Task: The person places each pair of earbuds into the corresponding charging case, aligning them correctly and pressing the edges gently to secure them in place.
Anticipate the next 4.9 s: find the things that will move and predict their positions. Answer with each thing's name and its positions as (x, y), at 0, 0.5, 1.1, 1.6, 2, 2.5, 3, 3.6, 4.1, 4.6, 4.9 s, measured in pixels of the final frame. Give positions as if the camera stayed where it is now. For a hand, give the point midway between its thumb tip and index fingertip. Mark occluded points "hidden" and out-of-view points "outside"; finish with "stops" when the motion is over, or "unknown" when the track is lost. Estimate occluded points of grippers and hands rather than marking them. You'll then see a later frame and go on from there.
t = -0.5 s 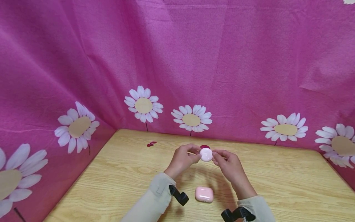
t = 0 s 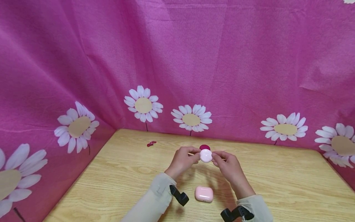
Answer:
pale pink round earbud case: (206, 155) (205, 158) (205, 162) (204, 164) stops
left hand: (203, 152) (202, 154) (201, 158) (200, 160) (200, 161) (200, 161) (200, 161) (200, 160) (200, 160) stops
right hand: (213, 151) (212, 155) (212, 159) (211, 160) (211, 161) (211, 161) (211, 161) (211, 161) stops

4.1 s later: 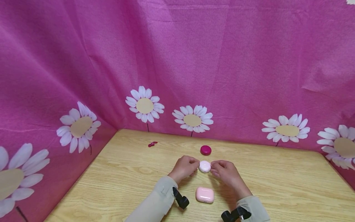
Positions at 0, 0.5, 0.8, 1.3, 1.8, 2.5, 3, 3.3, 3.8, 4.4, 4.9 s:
magenta round earbud case: (206, 150) (206, 150) (206, 150) (206, 150) (206, 150) (206, 150) (204, 150) (204, 147) (206, 139) (209, 135) (209, 131)
left hand: (201, 161) (201, 160) (199, 159) (199, 151) (198, 142) (199, 141) (198, 142) (200, 142) (200, 134) (205, 131) (206, 128)
right hand: (213, 161) (213, 161) (215, 161) (217, 154) (216, 145) (215, 144) (213, 144) (214, 141) (214, 135) (215, 132) (215, 129)

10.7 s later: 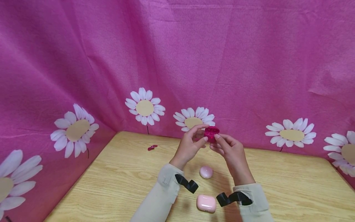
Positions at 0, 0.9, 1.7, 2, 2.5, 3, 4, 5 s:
left hand: (209, 131) (197, 127) (167, 132) (159, 139) (158, 146) (160, 149) (159, 151) (156, 157)

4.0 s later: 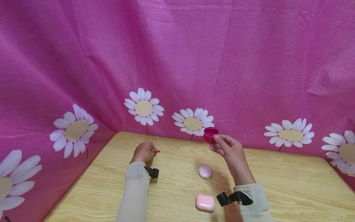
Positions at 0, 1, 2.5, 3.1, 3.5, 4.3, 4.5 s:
magenta earbud: (153, 150) (155, 151) (170, 138) (180, 133) (188, 133) (195, 134) (195, 134)
left hand: (158, 151) (155, 157) (173, 139) (183, 134) (191, 134) (197, 134) (197, 134)

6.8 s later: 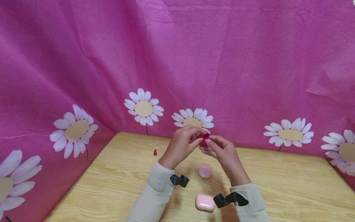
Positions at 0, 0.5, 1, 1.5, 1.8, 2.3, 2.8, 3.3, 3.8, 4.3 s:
left hand: (206, 135) (205, 135) (206, 137) (206, 138) (206, 138) (206, 138) (207, 138) (206, 137) (194, 131) (183, 132)

